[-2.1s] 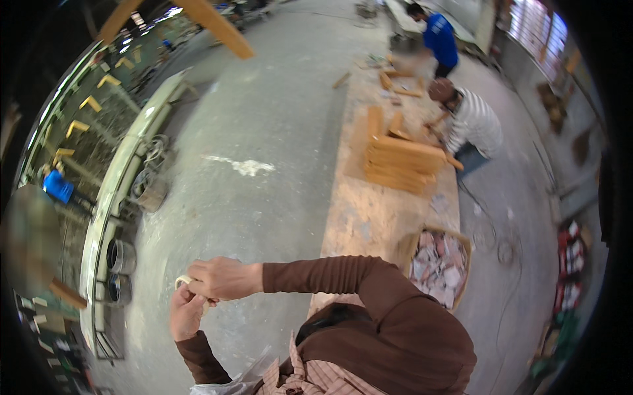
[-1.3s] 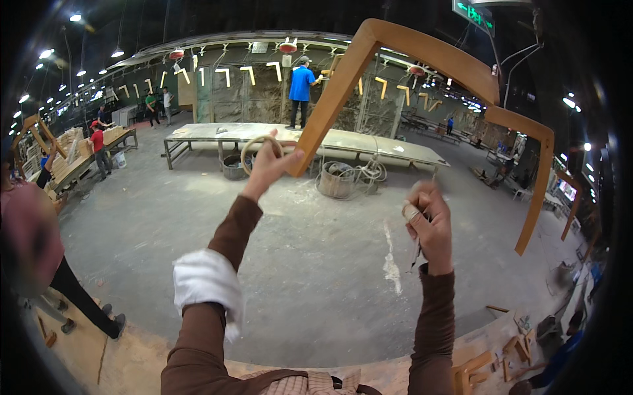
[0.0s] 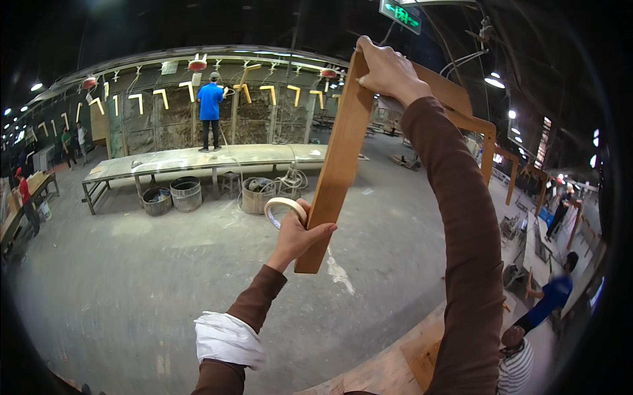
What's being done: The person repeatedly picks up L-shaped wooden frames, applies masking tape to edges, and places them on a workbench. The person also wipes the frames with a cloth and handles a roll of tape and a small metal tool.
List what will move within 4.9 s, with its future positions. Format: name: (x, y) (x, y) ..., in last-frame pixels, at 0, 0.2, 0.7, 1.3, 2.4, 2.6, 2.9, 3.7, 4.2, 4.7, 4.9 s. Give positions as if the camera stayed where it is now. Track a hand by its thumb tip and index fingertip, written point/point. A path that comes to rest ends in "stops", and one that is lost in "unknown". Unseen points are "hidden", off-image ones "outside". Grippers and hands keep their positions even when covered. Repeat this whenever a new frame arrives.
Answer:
L-shaped wooden frame: (351, 123) (340, 118) (341, 83) (329, 37) (360, 304) (398, 326) (428, 315) (458, 337) (470, 342) (461, 354) (457, 357)
roll of masking tape: (285, 212) (266, 221) (297, 185) hidden (299, 326) (328, 339) (369, 322) (409, 300) (458, 292) (469, 291) (466, 294)
white cloth: (228, 341) (222, 352) (249, 320) hidden (220, 377) (242, 375) (307, 376) (390, 349) hidden hidden hidden
small metal tool with sandpaper piece: hidden (434, 106) (486, 124) (484, 110) (332, 364) (358, 367) (408, 353) (447, 385) (456, 384) (462, 383) (463, 383)
left hand: (333, 225)/(316, 214) (315, 231)/(297, 216) (316, 205)/(318, 182) (246, 178)/(257, 160) (312, 351)/(315, 332) (340, 365)/(348, 346) (381, 340)/(383, 320) (419, 308)/(415, 294) (463, 300)/(455, 290) stops
right hand: (372, 75)/(366, 51) (427, 61)/(432, 46) (477, 84)/(471, 88) (483, 85)/(480, 87) (333, 326)/(326, 328) (365, 336)/(363, 337) (412, 325)/(406, 326) (445, 370)/(452, 363) (469, 368)/(471, 366) (459, 374)/(462, 370) (457, 378)/(459, 374)

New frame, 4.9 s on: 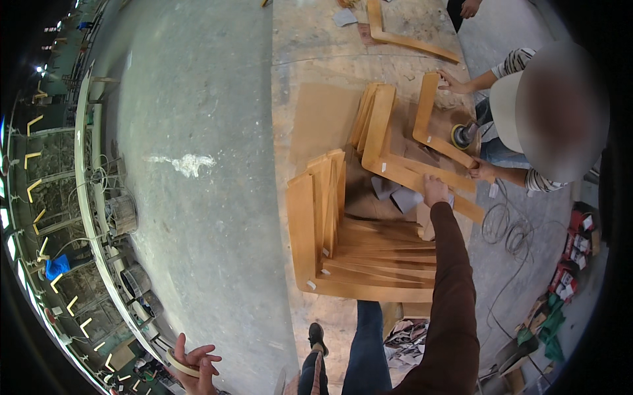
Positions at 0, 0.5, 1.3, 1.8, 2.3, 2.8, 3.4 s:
roll of masking tape: (183, 364) (193, 365) outside outside outside outside hidden
small metal tool with sandpaper piece: (448, 199) (409, 259) (307, 360) (275, 380) outside hidden hidden
left hand: (206, 357)/(180, 334) (216, 359)/(189, 335) outside outside outside outside unknown
right hand: (428, 192)/(428, 180) (418, 200)/(420, 190) (283, 348)/(283, 341) (253, 379)/(250, 374) outside outside unknown

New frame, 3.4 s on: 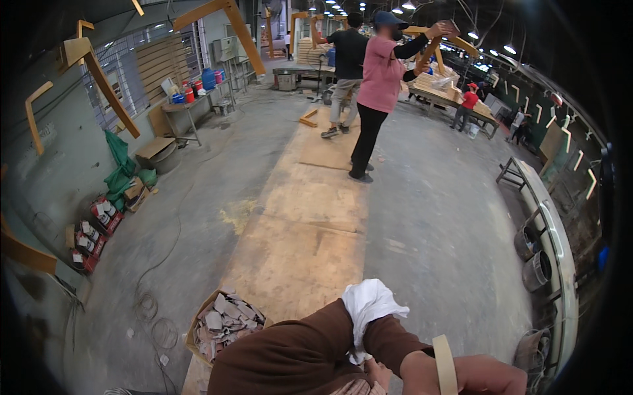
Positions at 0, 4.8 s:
white cloth: (370, 306) (480, 299)
left hand: outside (505, 204)/(519, 223)

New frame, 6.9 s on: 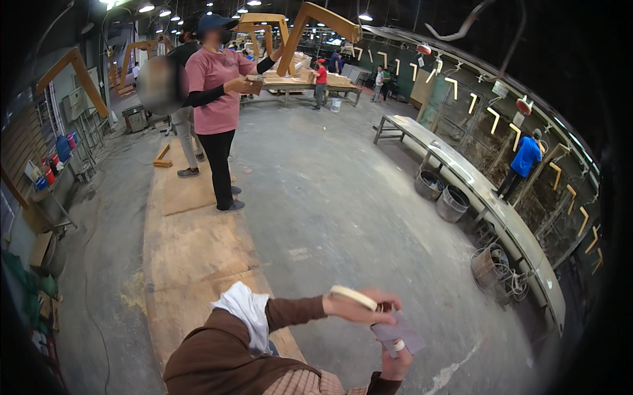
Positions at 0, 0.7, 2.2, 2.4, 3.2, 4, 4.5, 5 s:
L-shaped wooden frame: (299, 26) (331, 35) (346, 33) (347, 27) (308, 42) (328, 26) (332, 26) (330, 38)
roll of masking tape: (354, 297) (295, 95) (334, 121) (328, 119) (295, 140) (287, 137) (281, 138) (262, 141)
white cloth: (245, 312) (250, 157) (249, 171) (334, 129) (351, 29) (494, 169) (497, 177) (470, 140)
small metal tool with sandpaper piece: (397, 334) (378, 296) hidden hidden hidden (502, 170) hidden hidden
left hand: (391, 319)/(393, 308) (318, 90)/(306, 75) (361, 109)/(353, 97) (354, 104)/(361, 100) (312, 116)/(331, 125) (300, 112)/(319, 128) (299, 108)/(318, 124) (284, 103)/(320, 115)
right hand: (398, 342)/(403, 325) (383, 301)/(388, 289) (262, 169)/(262, 157) (354, 119)/(357, 110) (356, 30)/(354, 15) (512, 150)/(511, 154) (530, 146)/(526, 143) (503, 88)/(501, 78)

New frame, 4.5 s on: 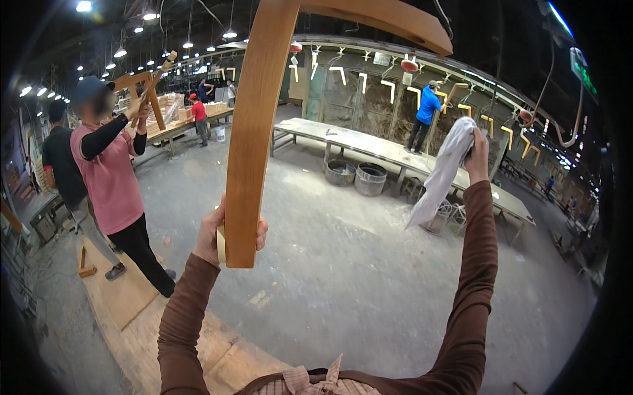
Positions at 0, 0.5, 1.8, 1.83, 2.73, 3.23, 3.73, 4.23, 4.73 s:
L-shaped wooden frame: (265, 64) (266, 87) (387, 86) (386, 86) (367, 85) (389, 93) (402, 103) (415, 93) (448, 103)
roll of masking tape: (221, 244) (212, 274) (353, 227) (353, 224) (333, 214) (346, 230) (344, 241) (355, 240) (356, 234)
white cloth: (447, 166) (432, 155) (502, 218) (502, 219) (459, 200) (455, 164) (404, 155) (361, 314) (361, 352)
small metal tool with sandpaper piece: hidden hidden hidden hidden (503, 149) (504, 121) (433, 250) (377, 308) (372, 353)
left hand: (223, 192)/(258, 206) (213, 209)/(264, 200) (393, 219)/(387, 203) (392, 214)/(385, 200) (362, 197)/(350, 185) (382, 214)/(370, 203) (381, 226)/(384, 213) (383, 216)/(397, 219) (383, 230)/(403, 252)
right hand: (473, 126)/(467, 124) (463, 93)/(453, 80) (540, 162)/(532, 144) (538, 160)/(530, 144) (490, 148)/(482, 135) (484, 116)/(486, 103) (402, 164)/(401, 141) (371, 309)/(374, 298) (368, 347)/(372, 339)

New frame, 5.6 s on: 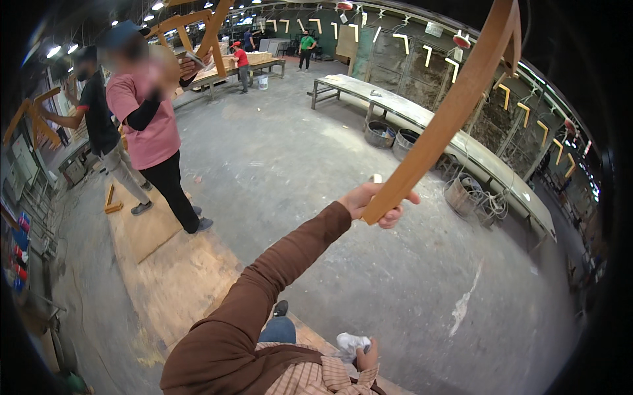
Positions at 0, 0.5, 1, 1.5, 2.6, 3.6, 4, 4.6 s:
L-shaped wooden frame: (475, 79) (552, 251) stops
roll of masking tape: (376, 182) (293, 292) (257, 307) (248, 300) (319, 297) (321, 296) (322, 295) (316, 286)
white cloth: (351, 345) (344, 356) (338, 365) (328, 362) (332, 317) (335, 317) (339, 316) (338, 307)
left hand: (392, 183)/(414, 203) (319, 295)/(323, 298) (273, 317)/(276, 317) (264, 313)/(267, 312) (332, 303)/(338, 306) (335, 311)/(340, 305) (340, 313)/(347, 301) (334, 302)/(341, 295)
right hand: (360, 347)/(369, 340) (343, 371)/(349, 368) (339, 368)/(341, 368) (328, 362)/(330, 363) (344, 323)/(338, 321) (345, 319)/(344, 304) stops

